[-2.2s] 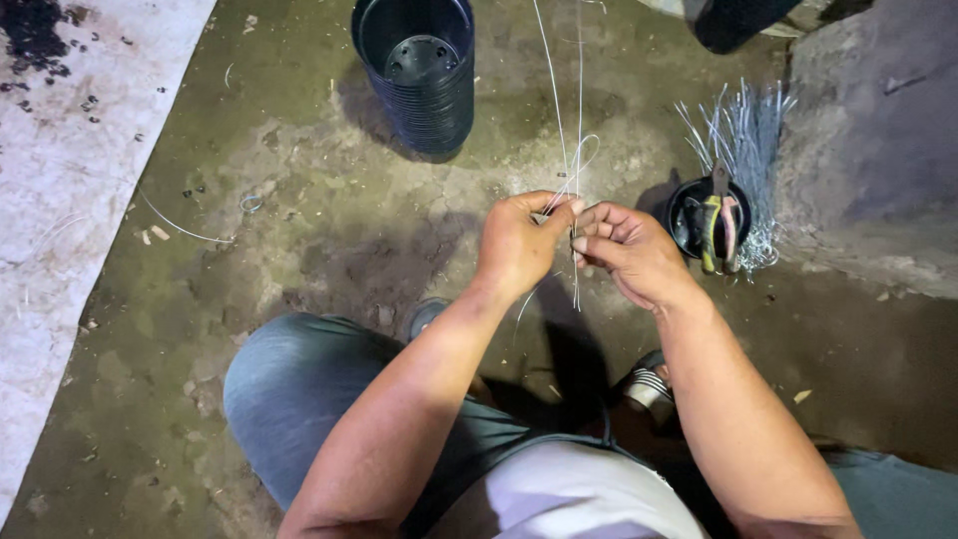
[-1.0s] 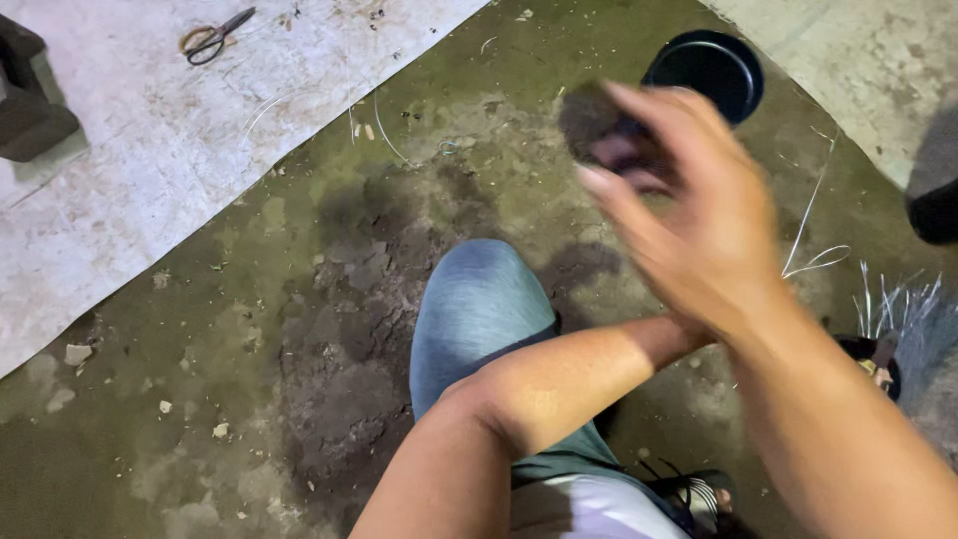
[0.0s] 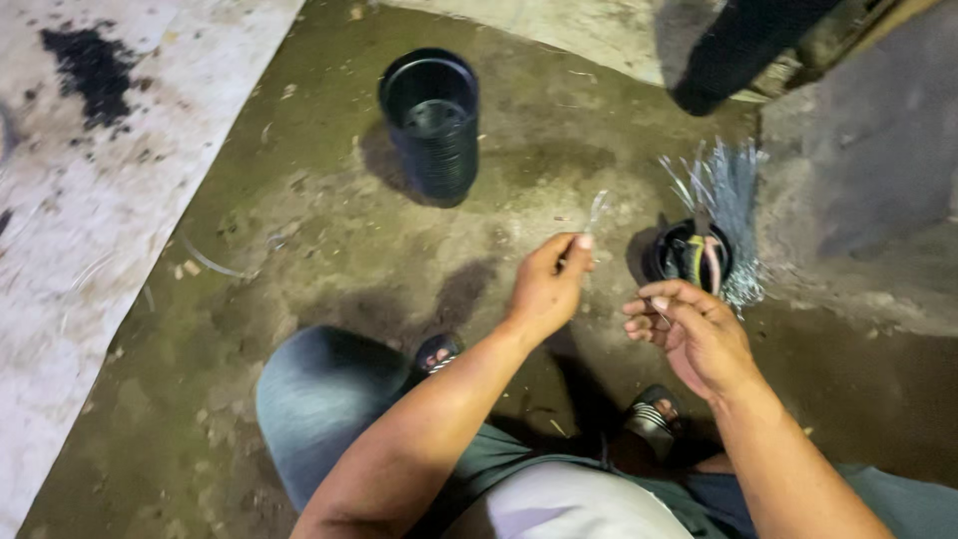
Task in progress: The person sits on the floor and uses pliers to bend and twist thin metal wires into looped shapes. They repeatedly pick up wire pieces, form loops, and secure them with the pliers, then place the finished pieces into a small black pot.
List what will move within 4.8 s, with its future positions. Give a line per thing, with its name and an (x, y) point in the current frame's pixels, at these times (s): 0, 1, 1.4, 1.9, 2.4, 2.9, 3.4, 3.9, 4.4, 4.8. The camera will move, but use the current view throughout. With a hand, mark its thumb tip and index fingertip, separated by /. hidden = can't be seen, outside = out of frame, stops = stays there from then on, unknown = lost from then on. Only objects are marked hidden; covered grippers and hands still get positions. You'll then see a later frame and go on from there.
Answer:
thin metal wires with a looped end: (585, 237) (634, 282) (631, 282) (637, 274) (637, 276) (636, 283) (633, 285) (627, 286) (624, 287) (621, 279)
left hand: (589, 242)/(594, 244) (623, 284)/(628, 282) (627, 283)/(630, 284) (625, 286)/(639, 267) (627, 282)/(636, 270) (635, 289)/(641, 280) (628, 290)/(633, 285) (622, 290)/(626, 296) (617, 288)/(620, 297) (613, 282)/(618, 289)
right hand: (661, 302)/(643, 291) (651, 279)/(650, 270) (652, 277)/(649, 274) (656, 275)/(651, 275) (679, 275)/(663, 277) (671, 281)/(658, 280) (666, 282)/(656, 282) (659, 287)/(651, 289) (651, 291)/(639, 292) (637, 302)/(638, 284)

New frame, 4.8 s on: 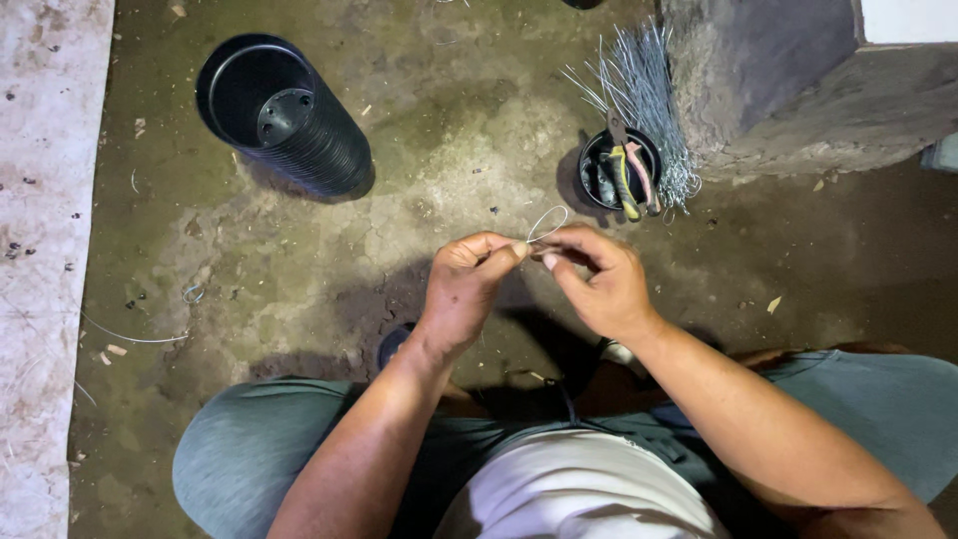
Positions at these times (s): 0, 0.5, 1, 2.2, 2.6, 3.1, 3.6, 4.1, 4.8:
thin metal wires with a looped end: (528, 243) (536, 250) (543, 262) (540, 252) (542, 257) (563, 290) (546, 270) (541, 256) (561, 295)
left hand: (520, 249)/(529, 254) (533, 263)/(534, 263) (539, 275)/(539, 267) (532, 264)/(534, 254) (535, 272)/(537, 261) (551, 307)/(554, 297) (539, 289)/(534, 282) (533, 277)/(536, 257) (545, 310)/(548, 308)
right hand: (553, 261)/(548, 242) (542, 273)/(543, 264) (570, 268)/(565, 258) (554, 277)/(548, 273) (557, 281)/(558, 274) (569, 281)/(568, 282) (560, 287)/(556, 297) (551, 281)/(557, 274) (565, 286)/(564, 290)

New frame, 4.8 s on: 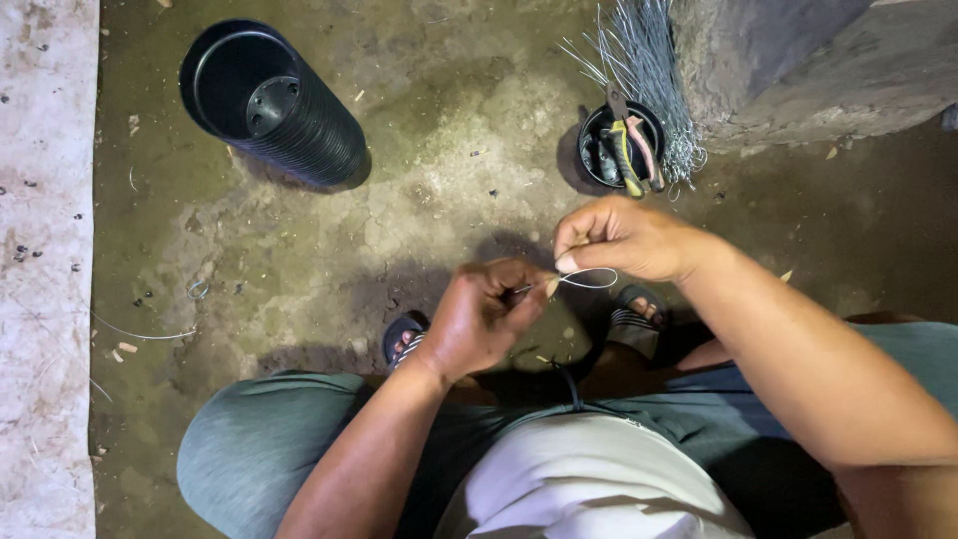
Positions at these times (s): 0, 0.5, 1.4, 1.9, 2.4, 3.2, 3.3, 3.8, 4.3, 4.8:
thin metal wires with a looped end: (560, 277) (542, 254) (531, 244) (539, 262) (555, 279) (548, 268) (548, 268) (560, 290) (560, 290) (545, 295)
left hand: (543, 294)/(546, 291) (527, 271)/(531, 259) (518, 269)/(520, 257) (531, 276)/(530, 265) (542, 297)/(538, 288) (537, 287)/(537, 273) (539, 289)/(536, 273) (544, 311)/(544, 291) (538, 322)/(545, 297) (542, 303)/(550, 294)
right hand: (564, 267)/(564, 271) (554, 260)/(549, 266) (548, 275)/(546, 292) (548, 271)/(550, 253) (561, 270)/(567, 282) (557, 278)/(557, 256) (558, 278)/(561, 259) (567, 297)/(574, 292) (566, 295)/(575, 302) (579, 312)/(554, 290)

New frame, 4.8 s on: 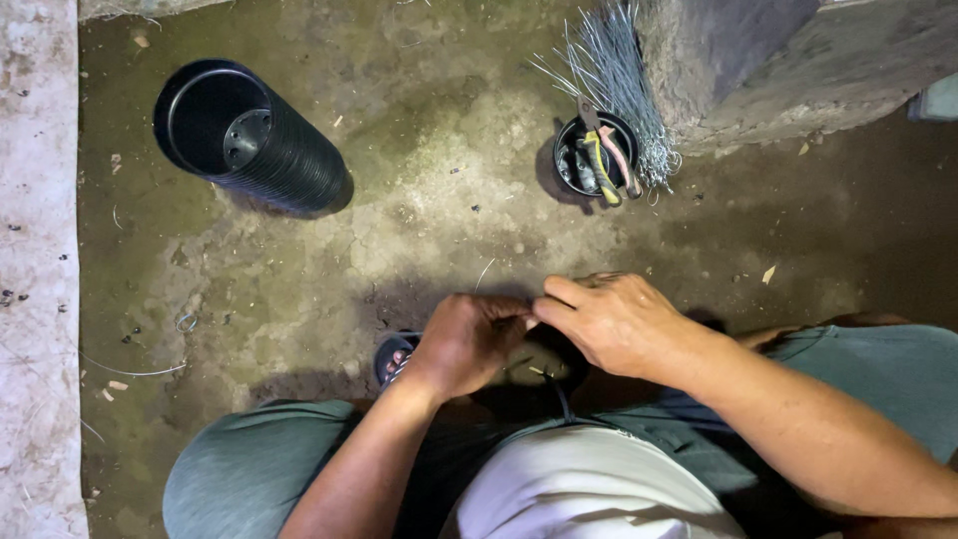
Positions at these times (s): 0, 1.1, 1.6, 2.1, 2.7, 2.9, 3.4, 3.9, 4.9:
thin metal wires with a looped end: (531, 314) (500, 270) (537, 264) (542, 267) (542, 266) (540, 266) (523, 250) (532, 251) (497, 234)
left hand: (528, 323)/(536, 313) (502, 269)/(515, 277) (527, 290)/(538, 296) (531, 284)/(546, 297) (528, 283)/(543, 300) (525, 280)/(540, 282) (522, 267)/(527, 262) (522, 262)/(535, 263) (493, 251)/(494, 239)
right hand: (567, 328)/(541, 309) (525, 303)/(537, 276) (542, 262)/(538, 264) (543, 269)/(545, 265) (545, 272)/(548, 266) (550, 255)/(555, 249) (547, 264)/(537, 262) (545, 264)/(540, 272) (606, 190)/(642, 157)

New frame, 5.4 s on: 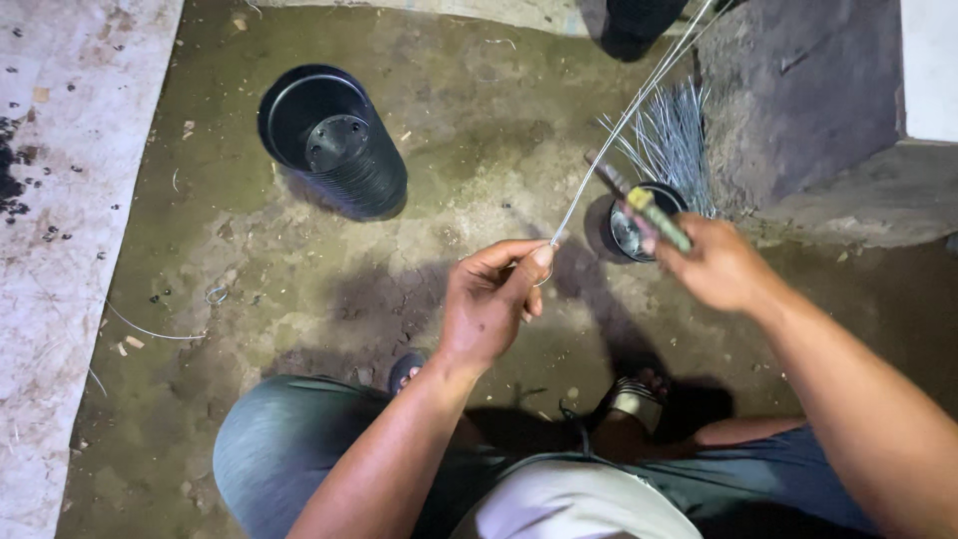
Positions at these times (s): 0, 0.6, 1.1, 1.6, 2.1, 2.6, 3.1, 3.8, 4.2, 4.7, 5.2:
thin metal wires with a looped end: (554, 243) (550, 256) (550, 259) (547, 259) (553, 267) (571, 280) (564, 268) (556, 271) stops
pliers with yellow and pink handles: (641, 202) (619, 315) (618, 318) (616, 317) (621, 326) (625, 340) (621, 329) (621, 334) (620, 329) (609, 327) (609, 327)
left hand: (546, 257)/(555, 250) (540, 274)/(545, 267) (541, 279)/(544, 272) (538, 278)/(543, 274) (539, 276)/(553, 290) (547, 294)/(565, 307) (560, 306)/(546, 274) (551, 297)/(549, 278) (545, 299)/(543, 286) (546, 290)/(543, 285) (542, 289)/(542, 281)
right hand: (651, 249)/(669, 257) (624, 353)/(619, 334) (623, 350)/(628, 336) (622, 352)/(627, 334) (629, 359)/(634, 333) (614, 358)/(617, 340) (615, 351)/(617, 340) (620, 360)/(623, 356) (622, 352)/(622, 338) (613, 367)/(597, 340) (613, 367)/(603, 344)

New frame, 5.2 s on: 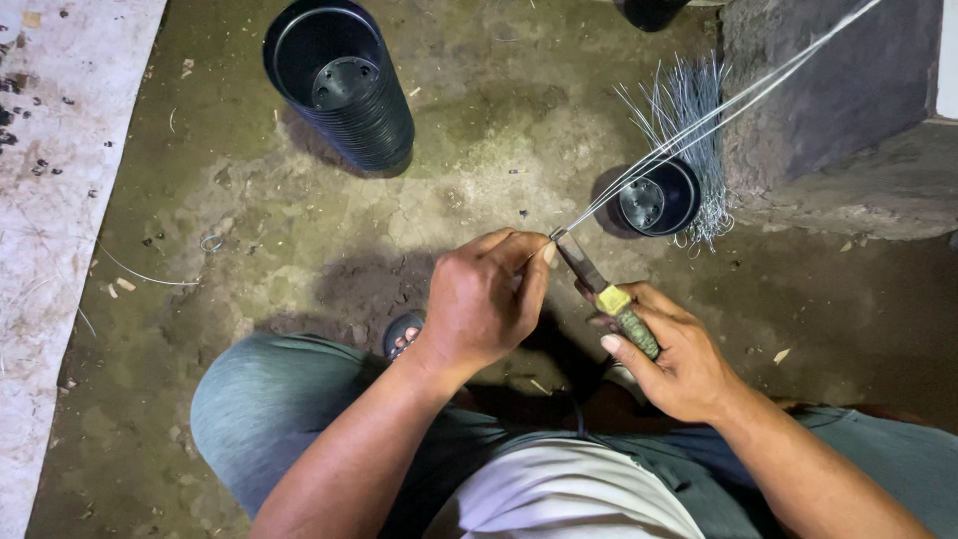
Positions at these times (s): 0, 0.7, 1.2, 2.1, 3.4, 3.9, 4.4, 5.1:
thin metal wires with a looped end: (557, 237) (562, 230) (564, 232) (564, 237) (561, 227) (557, 226) (549, 218) (570, 238)
pliers with yellow and pink handles: (612, 299) (617, 294) (616, 299) (617, 295) (618, 287) (623, 274) (611, 268) (634, 242)
left hand: (548, 254)/(549, 247) (551, 250)/(560, 249) (550, 248)/(564, 258) (541, 253)/(563, 262) (546, 248)/(554, 232) (546, 244)/(554, 235) (537, 234)/(556, 228) (568, 262)/(571, 254)
right hand: (612, 343)/(602, 320) (616, 341)/(600, 317) (613, 342)/(602, 322) (608, 324)/(607, 301) (615, 321)/(614, 302) (616, 317)/(602, 300) (611, 310)/(614, 300) (637, 277)/(645, 264)

